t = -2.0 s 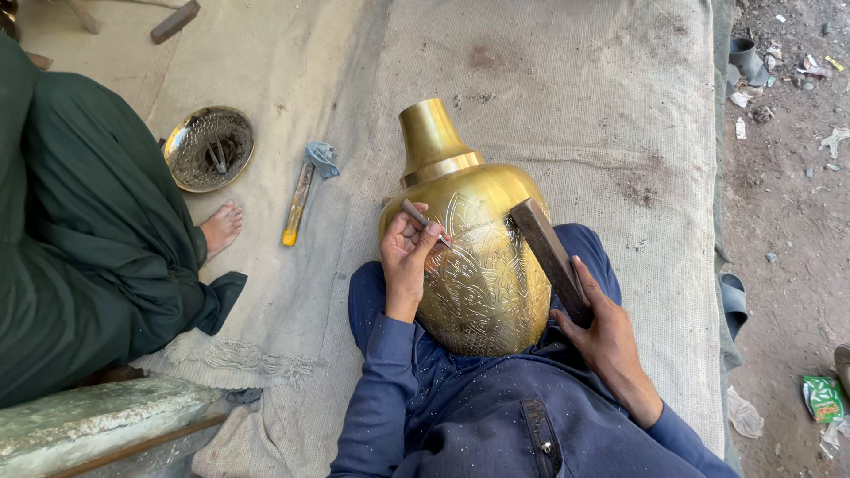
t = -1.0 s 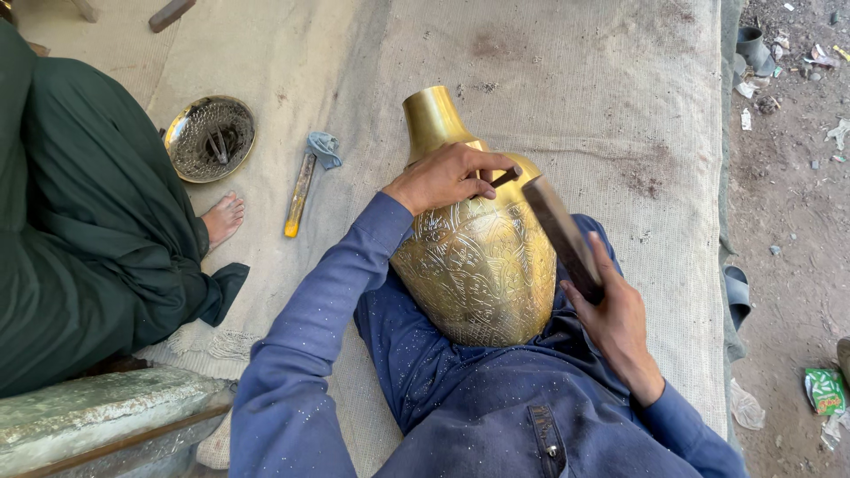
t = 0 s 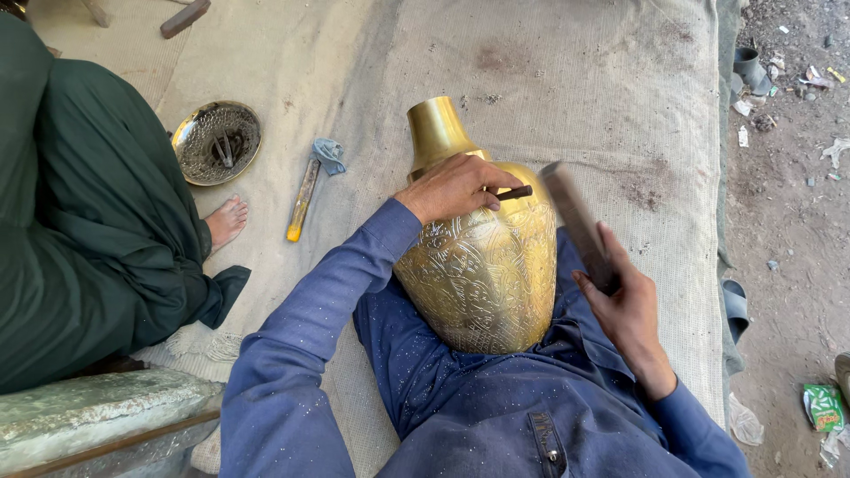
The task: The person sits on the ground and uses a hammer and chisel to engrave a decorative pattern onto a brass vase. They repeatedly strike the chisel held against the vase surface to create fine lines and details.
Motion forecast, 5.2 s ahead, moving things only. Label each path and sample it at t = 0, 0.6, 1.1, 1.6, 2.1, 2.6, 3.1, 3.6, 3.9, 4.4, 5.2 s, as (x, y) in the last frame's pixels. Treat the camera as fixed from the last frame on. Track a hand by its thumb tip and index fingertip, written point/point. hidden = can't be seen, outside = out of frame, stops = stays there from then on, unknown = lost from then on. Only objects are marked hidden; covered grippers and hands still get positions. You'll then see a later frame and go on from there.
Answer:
small metal chisel: (506, 195) (490, 172) (463, 170) (447, 181) (451, 182) (449, 177) (458, 173) (455, 187) (454, 188) (463, 180) (497, 182)
dark wooden striking bar (hammer): (583, 232) (597, 187) (599, 127) (584, 124) (605, 113) (547, 106) (589, 119) (604, 146) (601, 121) (622, 119) (612, 209)
left hand: (497, 208)/(524, 188) (492, 188)/(498, 154) (475, 178)/(463, 154) (462, 181)/(435, 166) (464, 181)/(440, 161) (465, 178)/(439, 159) (468, 177)/(449, 152) (467, 187)/(440, 167) (466, 186)/(437, 171) (478, 185)/(452, 156) (499, 195)/(505, 153)
right hand: (571, 281)/(602, 230) (592, 227)/(597, 167) (577, 161)/(558, 96) (547, 159)/(505, 96) (548, 135)/(499, 104) (532, 141)/(505, 57) (555, 160)/(511, 95) (566, 168)/(523, 132) (547, 145)/(502, 109) (575, 157)/(531, 99) (609, 248)/(609, 179)

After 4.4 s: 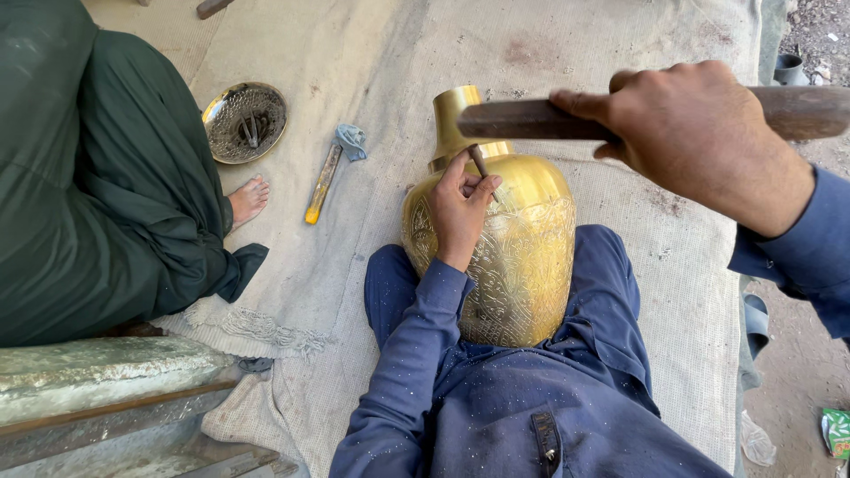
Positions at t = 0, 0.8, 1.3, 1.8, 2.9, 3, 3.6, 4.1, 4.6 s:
small metal chisel: (483, 173) (517, 177) (527, 186) (523, 177) (522, 190) (521, 185) (491, 172) (473, 174) (473, 192)
dark wooden striking bar (hammer): (651, 116) (633, 210) (609, 228) (648, 218) (620, 226) (641, 233) (618, 138) (583, 120) (633, 163)
left hand: (498, 178)/(474, 147) (518, 189)/(527, 147) (518, 202)/(547, 173) (518, 195)/(538, 160) (515, 204)/(538, 178) (516, 202)/(536, 171) (499, 182)/(495, 150) (488, 179)/(473, 159) (486, 189)/(467, 181)
right hand: (600, 153)/(558, 91) (627, 250)/(632, 180) (591, 275)/(632, 223) (622, 241)/(658, 188) (596, 271)/(633, 223) (606, 262)/(645, 218) (598, 175)/(613, 105) (568, 150)/(538, 73) (592, 178)/(550, 136)

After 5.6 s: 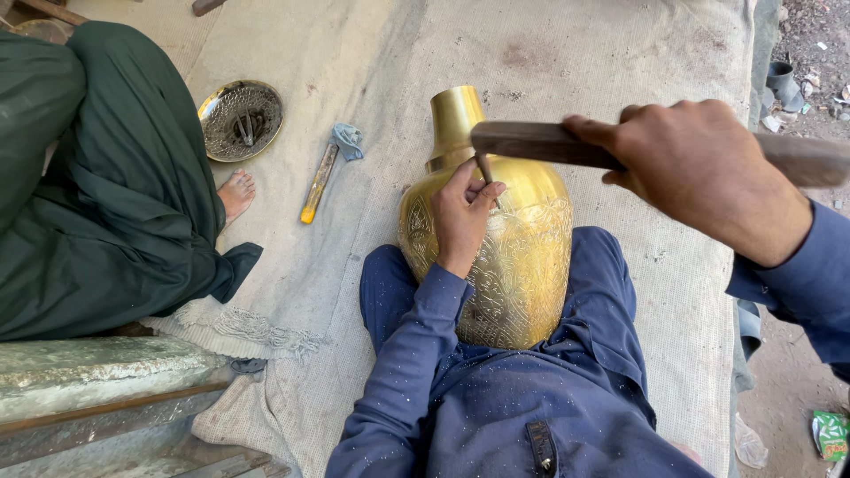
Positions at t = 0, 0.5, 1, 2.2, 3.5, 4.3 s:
small metal chisel: (489, 179) (509, 177) (511, 176) (498, 177) (443, 190) (461, 175)
dark wooden striking bar (hammer): (653, 150) (637, 175) (634, 228) (618, 174) (615, 129) (545, 112)
left hand: (502, 183)/(483, 156) (518, 189)/(517, 155) (517, 194)/(525, 156) (503, 190)/(503, 154) (462, 186)/(444, 184) (479, 174)/(451, 161)
right hand: (607, 183)/(567, 120) (629, 218)/(627, 147) (615, 269)/(649, 208) (607, 212)/(614, 148) (570, 164)/(522, 119) (511, 143)/(463, 81)

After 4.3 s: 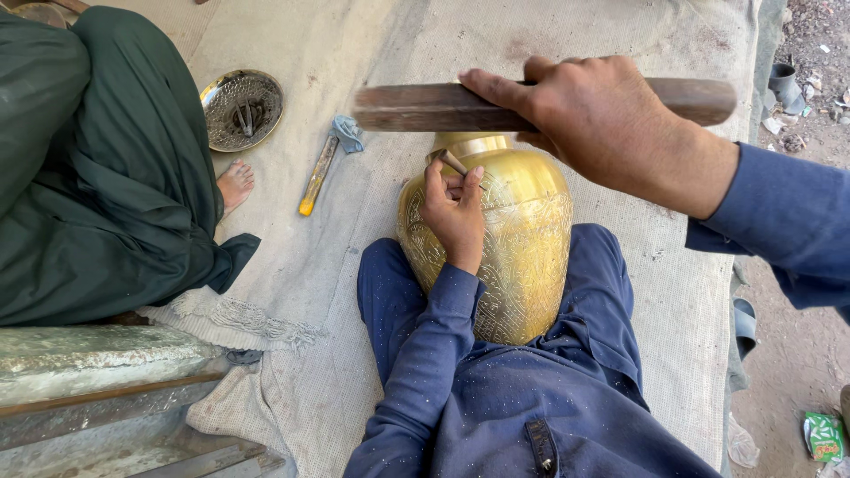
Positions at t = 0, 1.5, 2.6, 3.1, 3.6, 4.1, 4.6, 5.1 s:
small metal chisel: (461, 169) (498, 156) (478, 158) (474, 174) (474, 172) (491, 164) (510, 165) (511, 167)
dark wooden striking bar (hammer): (547, 105) (629, 133) (579, 83) (619, 143) (585, 100) (615, 127) (638, 176) (647, 198)
left hand: (480, 168)/(451, 155) (506, 169)/(505, 132) (492, 164)/(474, 139) (488, 177)/(461, 150) (489, 175)/(458, 152) (504, 172)/(488, 135) (515, 180)/(523, 141) (515, 184)/(524, 143)
right hand: (513, 136)/(465, 72) (607, 179)/(631, 96) (565, 111)/(542, 33) (590, 172)/(553, 113) (556, 135)/(521, 64) (600, 167)/(578, 89) (628, 219)/(630, 152) (630, 219)/(636, 163)

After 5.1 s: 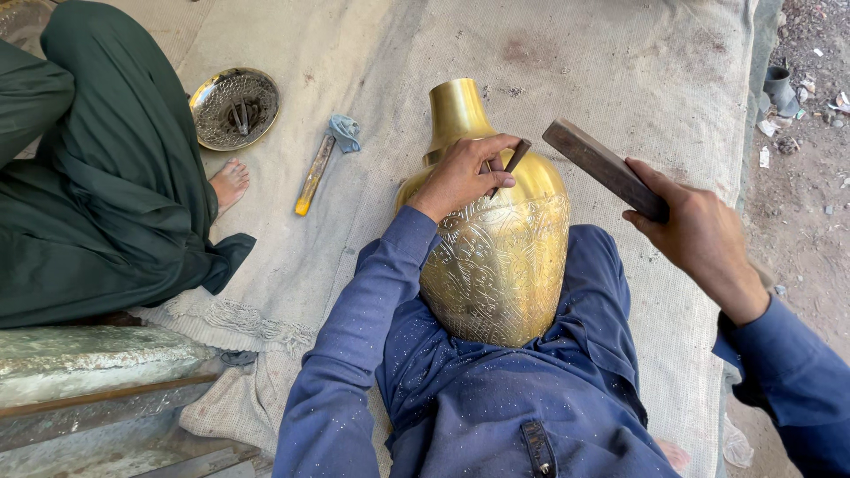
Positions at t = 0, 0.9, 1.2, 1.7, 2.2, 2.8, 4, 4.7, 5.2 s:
small metal chisel: (509, 167) (496, 162) (488, 165) (486, 162) (505, 167) (487, 164) (463, 178) (482, 164) (460, 163)
dark wooden striking bar (hammer): (644, 199) (627, 132) (653, 134) (627, 196) (637, 178) (624, 133) (611, 118) (649, 117) (631, 135)
left hand: (513, 184)/(522, 144) (506, 172)/(499, 138) (500, 173)/(488, 143) (497, 171)/(490, 142) (509, 183)/(520, 144) (498, 172)/(489, 139) (477, 175)/(451, 166) (495, 171)/(480, 143) (479, 168)/(460, 148)
right hand: (627, 220)/(634, 164) (608, 165)/(607, 89) (620, 164)/(593, 109) (603, 219)/(590, 162) (608, 210)/(651, 144) (601, 159)/(591, 98) (557, 132)/(493, 98) (609, 157)/(569, 92) (600, 168)/(584, 95)

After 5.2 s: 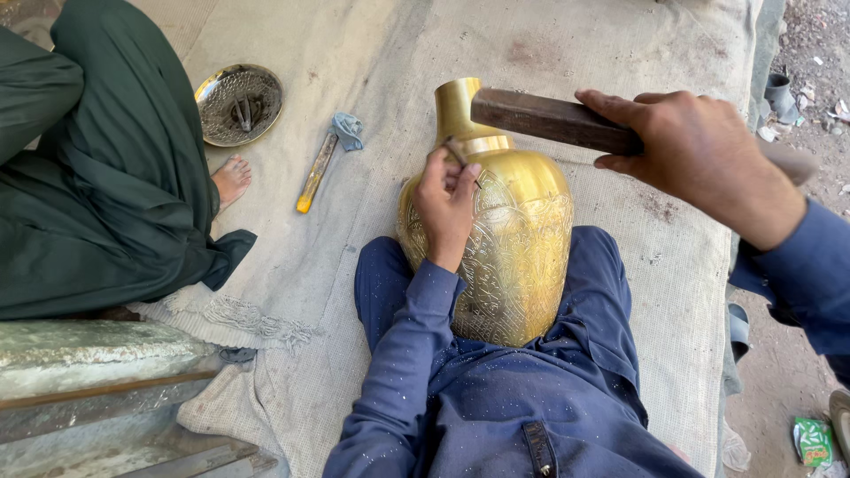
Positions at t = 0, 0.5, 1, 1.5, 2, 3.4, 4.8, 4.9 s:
small metal chisel: (464, 162) (478, 177) (497, 170) (526, 178) (539, 198) (518, 174) (526, 204) (523, 197)
dark wooden striking bar (hammer): (635, 137) (585, 125) (625, 139) (633, 207) (635, 248) (651, 189) (626, 280) (625, 270)
left hand: (483, 168)/(463, 147) (495, 179)/(469, 159) (508, 180)/(495, 147) (524, 192)/(539, 154) (527, 211)/(555, 188) (519, 192)/(528, 157) (516, 218)/(545, 198) (512, 211)/(540, 186)
right hand: (604, 169)/(589, 96) (574, 150)/(563, 71) (596, 160)/(585, 81) (617, 255)/(640, 189) (606, 289)/(656, 243) (622, 217)/(669, 141) (579, 309)/(626, 279) (587, 304)/(635, 271)

